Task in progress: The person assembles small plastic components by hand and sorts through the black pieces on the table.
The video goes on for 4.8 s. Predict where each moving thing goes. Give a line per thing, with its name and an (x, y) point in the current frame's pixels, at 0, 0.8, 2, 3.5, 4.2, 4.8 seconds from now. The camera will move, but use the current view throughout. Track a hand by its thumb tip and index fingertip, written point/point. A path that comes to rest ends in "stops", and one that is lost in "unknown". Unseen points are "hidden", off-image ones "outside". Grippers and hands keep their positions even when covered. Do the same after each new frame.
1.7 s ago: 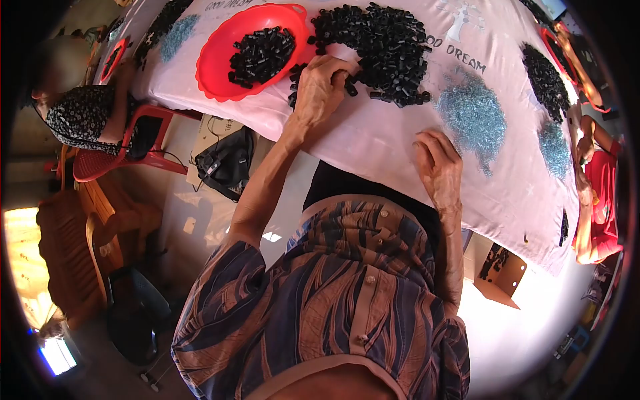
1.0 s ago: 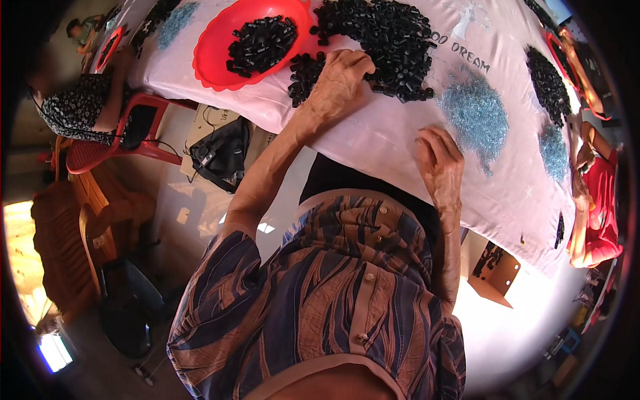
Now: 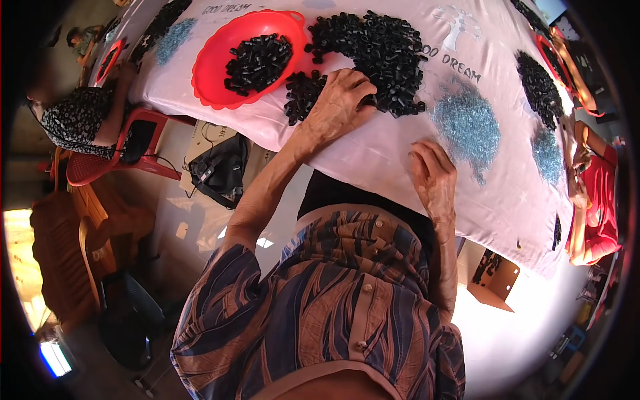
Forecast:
handful of black plastic pieces: (367, 100) (380, 102) (381, 95) (361, 95) (359, 95) (352, 95)
left hand: (370, 110)/(374, 91) (379, 113)/(384, 94) (380, 109)/(383, 98) (368, 111)/(371, 91) (364, 114)/(369, 95) (358, 103)/(359, 85)

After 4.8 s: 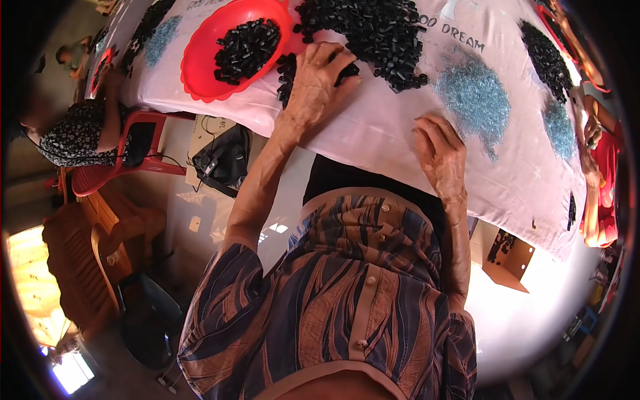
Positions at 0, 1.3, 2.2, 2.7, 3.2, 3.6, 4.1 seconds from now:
handful of black plastic pieces: (346, 72) (295, 68) (291, 76) (312, 73) stops
left hand: (354, 80)/(352, 60) (348, 71)/(331, 55) (351, 71)/(327, 45) (345, 162)/(351, 148) (300, 120)/(290, 110) (296, 118)/(292, 107) (379, 123)/(384, 114)

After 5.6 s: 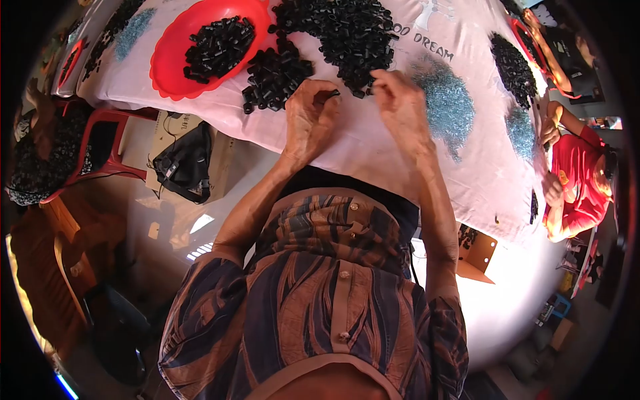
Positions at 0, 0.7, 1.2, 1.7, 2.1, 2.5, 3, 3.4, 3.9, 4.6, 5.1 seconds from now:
black plastic cap: (332, 94) (333, 94) (330, 90) (330, 87) (330, 88) (328, 86) (331, 86) (335, 89) (335, 89) (359, 102) (364, 107)
left hand: (334, 101)/(334, 93) (334, 100)/(333, 92) (329, 100)/(331, 91) (325, 97)/(327, 84) (325, 96)/(327, 85) (325, 94)/(327, 84) (328, 96)/(328, 84) (330, 99)/(331, 89) (330, 98)/(330, 86) (351, 108)/(357, 97) (355, 110)/(361, 102)
right hand: (378, 90)/(372, 74) (378, 99)/(381, 86) (377, 99)/(371, 86) (382, 96)/(372, 80) (363, 97)/(353, 76) (350, 117)/(340, 98) (379, 118)/(375, 105) (419, 119)/(418, 109) (407, 131)/(402, 113) (380, 106)/(378, 95) (374, 103)/(375, 93)

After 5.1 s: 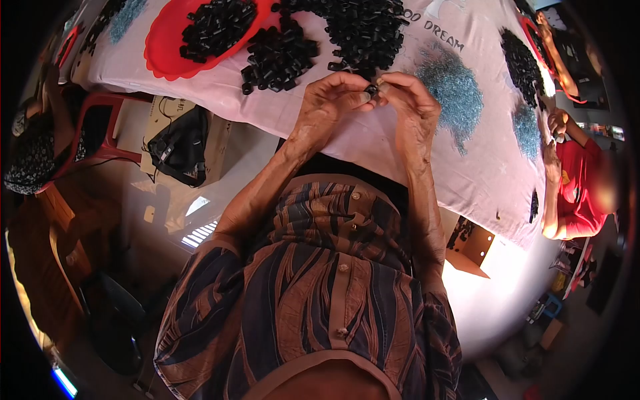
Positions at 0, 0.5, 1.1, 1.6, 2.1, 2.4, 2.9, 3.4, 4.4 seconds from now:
black plastic cap: (372, 91) (366, 89) (342, 72) (326, 65) (327, 66) (332, 66) (375, 79) (369, 78) (370, 83)
small black plastic insert: hidden hidden hidden (361, 75) (361, 75) (354, 70) (389, 98) (391, 75) (379, 78)
left hand: (362, 94)/(369, 85) (359, 93)/(363, 82) (339, 75)/(342, 65) (319, 72)/(323, 60) (323, 70)/(325, 60) (326, 71)/(330, 60) (367, 82)/(371, 72) (359, 83)/(366, 75) (362, 86)/(366, 80)
right hand: (383, 88)/(384, 78) (376, 98)/(374, 86) (409, 94)/(407, 86) (365, 80)/(361, 69) (363, 78)/(361, 66) (361, 75)/(360, 67) (393, 106)/(393, 95) (400, 79)/(396, 67) (387, 82)/(385, 71)

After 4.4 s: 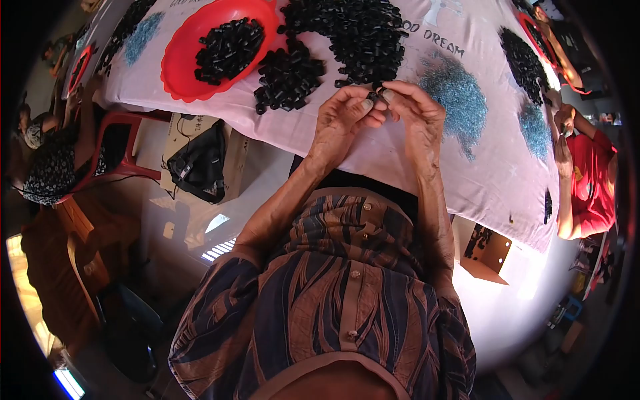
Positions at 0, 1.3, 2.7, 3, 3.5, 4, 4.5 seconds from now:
left hand: (365, 101)/(370, 94) (371, 104)/(376, 99) (375, 108)/(377, 103) (373, 108)/(377, 105) (376, 110)/(377, 108) (374, 106)/(378, 100) (375, 102)/(377, 98)
right hand: (389, 95)/(386, 85) (388, 96)/(385, 88) (386, 107)/(384, 94) (387, 105)/(386, 94) (387, 111)/(384, 97) (390, 105)/(387, 92) (387, 104)/(384, 92)

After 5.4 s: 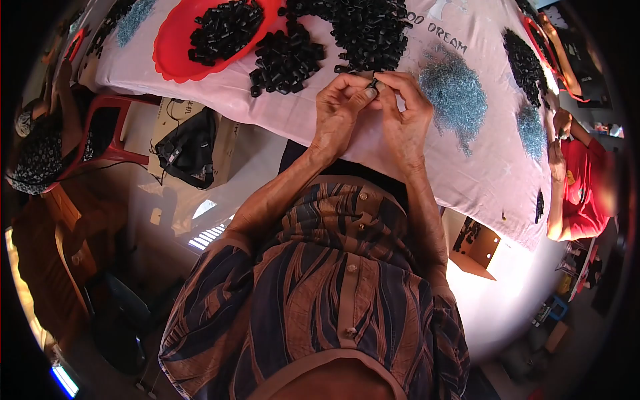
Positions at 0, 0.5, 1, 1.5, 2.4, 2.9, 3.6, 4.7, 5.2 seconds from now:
black plastic cap: (372, 87) (373, 90) (373, 87) (373, 88) (376, 96) (376, 101) (380, 111) stops
left hand: (371, 89)/(371, 85) (373, 92)/(373, 88) (373, 90)/(374, 85) (371, 90)/(372, 86) (374, 85)/(382, 93) (374, 90)/(385, 95) (379, 101)/(389, 104) (382, 112)/(387, 116) (381, 108)/(388, 114)
right hand: (386, 87)/(380, 76) (386, 91)/(382, 80) (384, 91)/(382, 78) (384, 91)/(382, 78) (377, 104)/(382, 80) (374, 107)/(381, 78) (374, 113)/(379, 85) (377, 112)/(388, 88) (375, 117)/(386, 92)

